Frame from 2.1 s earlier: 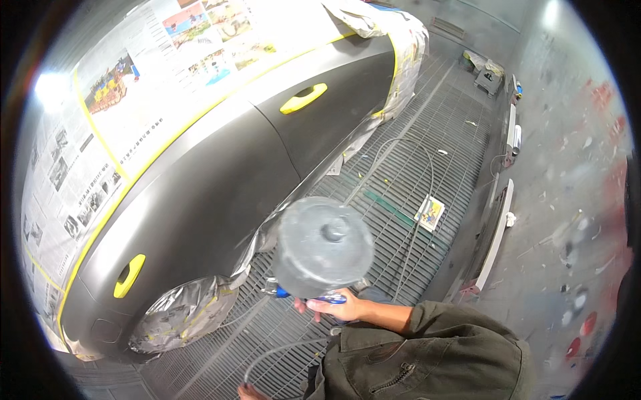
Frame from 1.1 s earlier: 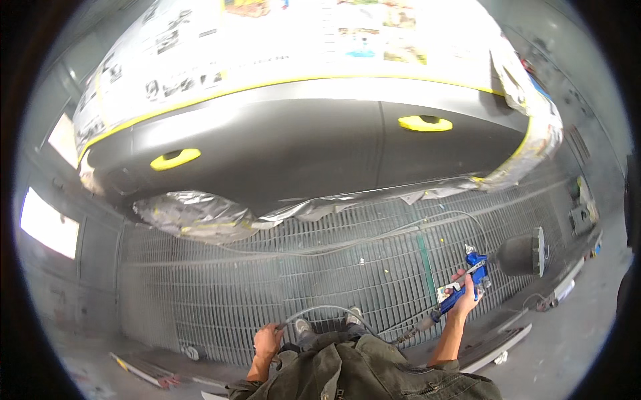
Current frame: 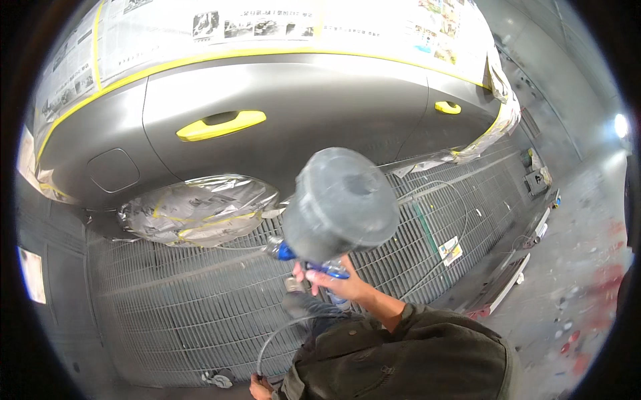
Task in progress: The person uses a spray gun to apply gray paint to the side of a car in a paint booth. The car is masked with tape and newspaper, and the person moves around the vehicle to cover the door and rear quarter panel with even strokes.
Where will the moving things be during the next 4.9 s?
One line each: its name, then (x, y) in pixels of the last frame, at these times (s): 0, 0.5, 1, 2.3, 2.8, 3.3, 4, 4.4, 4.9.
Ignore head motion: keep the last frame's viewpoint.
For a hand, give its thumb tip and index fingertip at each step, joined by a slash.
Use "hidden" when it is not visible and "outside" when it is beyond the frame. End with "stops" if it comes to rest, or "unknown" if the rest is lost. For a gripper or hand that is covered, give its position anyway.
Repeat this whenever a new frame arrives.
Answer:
blue spray gun with gray paint cup: (320, 232) (193, 253) (136, 297) (91, 364) (80, 316) (102, 318) (144, 293) (140, 286) (129, 271)
gray air hose: (285, 325) (214, 341) (167, 315) hidden (109, 339) (126, 325) (126, 300) (125, 292) (121, 295)
small white cloth: hidden hidden hidden (100, 367) (95, 338) (85, 323) (96, 318) (99, 314) (98, 313)
left hand: (260, 377)/(257, 378) (195, 368)/(193, 369) (121, 316)/(121, 313) (106, 369)/(111, 364) (106, 342)/(109, 339) (93, 321)/(92, 318) (101, 311)/(100, 309) (104, 306)/(104, 305) (102, 305)/(102, 303)
right hand: (307, 275)/(297, 266) (174, 279)/(174, 273) (122, 296)/(135, 287) (85, 357)/(88, 351) (77, 313)/(81, 305) (100, 313)/(107, 308) (136, 294)/(140, 288) (133, 287)/(136, 283) (123, 280)/(124, 275)

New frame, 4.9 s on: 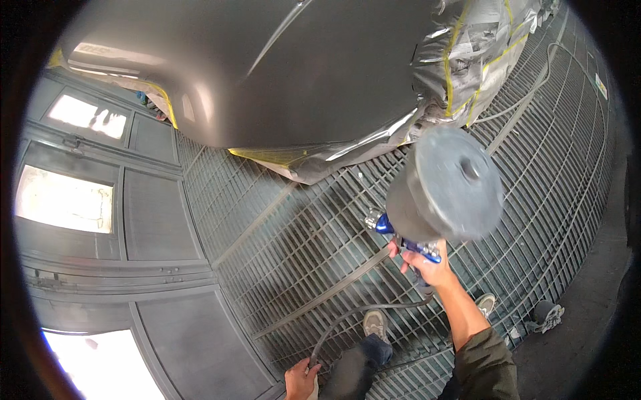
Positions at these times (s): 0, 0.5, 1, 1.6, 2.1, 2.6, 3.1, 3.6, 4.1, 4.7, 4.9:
blue spray gun with gray paint cup: (421, 212) (459, 202) (523, 162) (581, 90) hidden hidden hidden hidden hidden hidden hidden
gray air hose: (361, 308) (358, 293) (371, 284) (400, 279) (460, 260) (509, 208) (537, 178) (555, 148) (563, 155) (577, 138) (572, 133)
left hand: (318, 363)/(313, 359) (319, 358)/(314, 354) (327, 364)/(318, 359) (335, 371)/(325, 366) (383, 384)/(370, 374) (448, 371)/(432, 360) (493, 320)/(469, 311) (559, 288)/(541, 275) (585, 229)/(559, 236) (609, 179)/(593, 183) (606, 182)/(592, 182)
right hand: (405, 253)/(400, 238) (428, 240)/(424, 228) (484, 206)/(483, 187) (566, 154)/(549, 121) unknown

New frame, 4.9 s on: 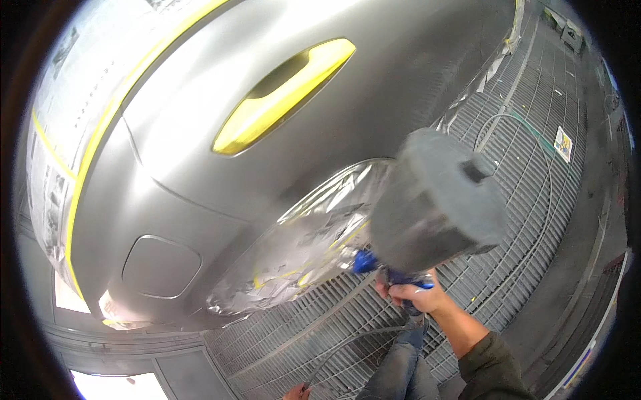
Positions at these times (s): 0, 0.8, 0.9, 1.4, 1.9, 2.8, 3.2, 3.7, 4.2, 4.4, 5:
blue spray gun with gray paint cup: (411, 235) (534, 161) (540, 151) (534, 105) (496, 124) (491, 107) (502, 91) (455, 147) (514, 77) (524, 70) (463, 136)
gray air hose: (356, 338) (442, 301) (453, 298) (482, 221) (489, 192) (496, 171) (499, 164) (493, 199) (506, 163) (504, 158) (481, 209)
small white cloth: hidden hidden hidden hidden (477, 243) (494, 223) (496, 219) (498, 223) (500, 227) (499, 225) hidden
left hand: (309, 390)/(306, 384) (384, 344)/(375, 344) (397, 338)/(387, 338) (447, 253)/(443, 248) (480, 221)/(477, 215) (492, 200)/(489, 195) (495, 195)/(491, 191) (492, 233)/(490, 227) (498, 200)/(495, 197) (499, 197)/(495, 193) (472, 255)/(469, 251)
right hand: (390, 291)/(381, 278) (533, 180)/(515, 182) (541, 169)/(523, 171) (533, 122)/(525, 124) (497, 145)/(490, 140) (494, 128)/(490, 126) (504, 113)/(500, 100) (476, 166)/(458, 158) (515, 97)/(512, 95) (521, 87)/(519, 85) (485, 158)/(464, 143)

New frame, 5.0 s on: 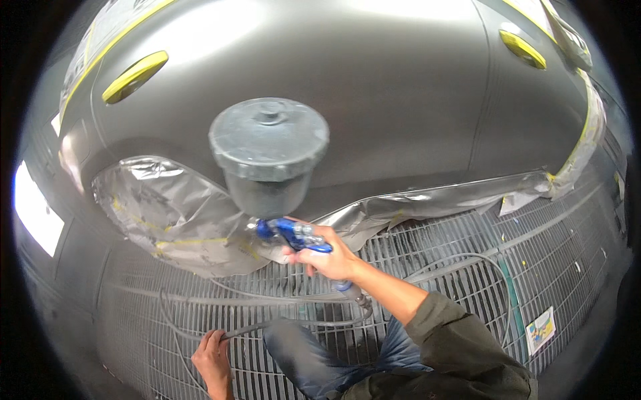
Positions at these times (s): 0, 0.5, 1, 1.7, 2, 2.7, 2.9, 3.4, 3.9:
blue spray gun with gray paint cup: (278, 205) (513, 157) (460, 136) (194, 123) (394, 87) (573, 146) (558, 158) (553, 170) (522, 208)
gray air hose: (295, 322) (392, 298) (358, 301) (256, 304) (311, 301) (424, 282) (408, 303) (370, 315) (366, 329)
left hand: (225, 341)/(219, 333) (308, 324)/(303, 315) (275, 333)/(269, 323) (187, 347)/(184, 340) (236, 334)/(228, 326) (340, 323)/(332, 314) (326, 325)/(320, 316) (273, 334)/(271, 326) (270, 346)/(265, 337)
right hand: (295, 256)/(284, 217) (499, 195)/(494, 191) (444, 191)/(442, 172) (210, 184)/(209, 166) (385, 161)/(378, 156) (557, 169)/(553, 163) (539, 196)/(534, 179) (537, 197)/(527, 180) (508, 220)/(504, 219)

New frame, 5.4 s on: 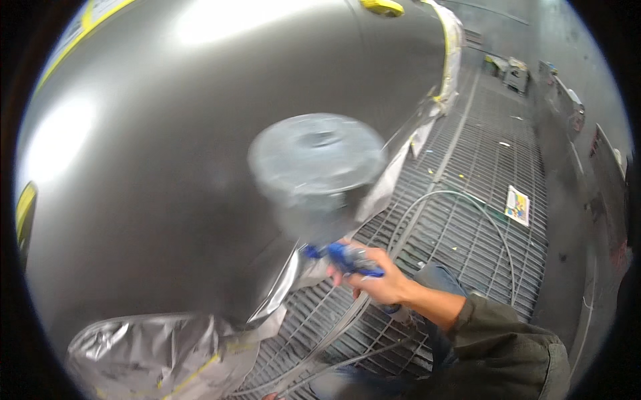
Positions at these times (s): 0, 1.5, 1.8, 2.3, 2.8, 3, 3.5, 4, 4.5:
blue spray gun with gray paint cup: (324, 220) (453, 140) (426, 161) (459, 121) (471, 104) (466, 100) (456, 107) (428, 120) (454, 91)
gray air hose: (351, 362) (437, 202) (441, 203) (462, 179) (464, 160) (465, 157) (463, 158) (468, 178) (468, 162)
left hand: outside/(269, 396) (417, 219)/(411, 214) (425, 225)/(419, 219) (455, 193)/(450, 192) (461, 169)/(457, 167) (461, 166)/(457, 163) (463, 170)/(459, 168) (476, 198)/(473, 195) (468, 178)/(465, 175)
right hand: (347, 281)/(328, 237) (453, 154)/(444, 154) (438, 180)/(431, 181) (464, 138)/(457, 134) (472, 116)/(466, 113) (469, 112)/(463, 109) (460, 120)/(458, 121) (446, 137)/(435, 133) (462, 109)/(456, 107)

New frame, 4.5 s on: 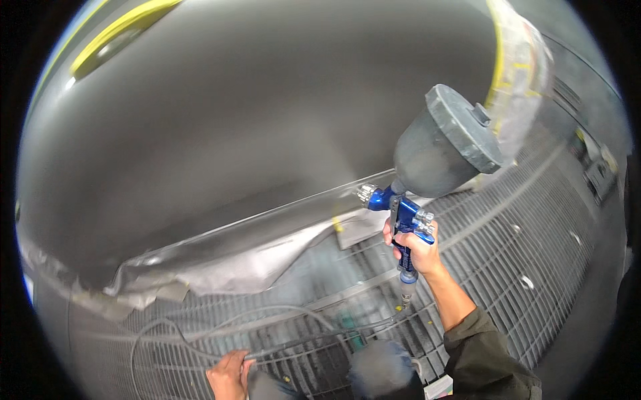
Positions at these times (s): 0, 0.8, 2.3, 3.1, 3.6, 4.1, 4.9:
blue spray gun with gray paint cup: (413, 184) (468, 160) (526, 133) (122, 165) (316, 55) (527, 129) (507, 200)
gray air hose: (320, 337) (353, 314) (388, 298) (216, 368) (277, 351) (371, 308) (395, 320)
left hand: (252, 362)/(244, 355) (276, 351)/(270, 339) (298, 351)/(289, 340) (172, 397)/(167, 389) (210, 390)/(204, 380) (279, 358)/(270, 351) (317, 342)/(310, 336)
right hand: (401, 238)/(389, 225) (451, 203)/(443, 195) (512, 166)/(507, 157) (138, 248)/(135, 202) (306, 147)/(298, 140) (510, 161)/(504, 148) (495, 227)/(484, 214)

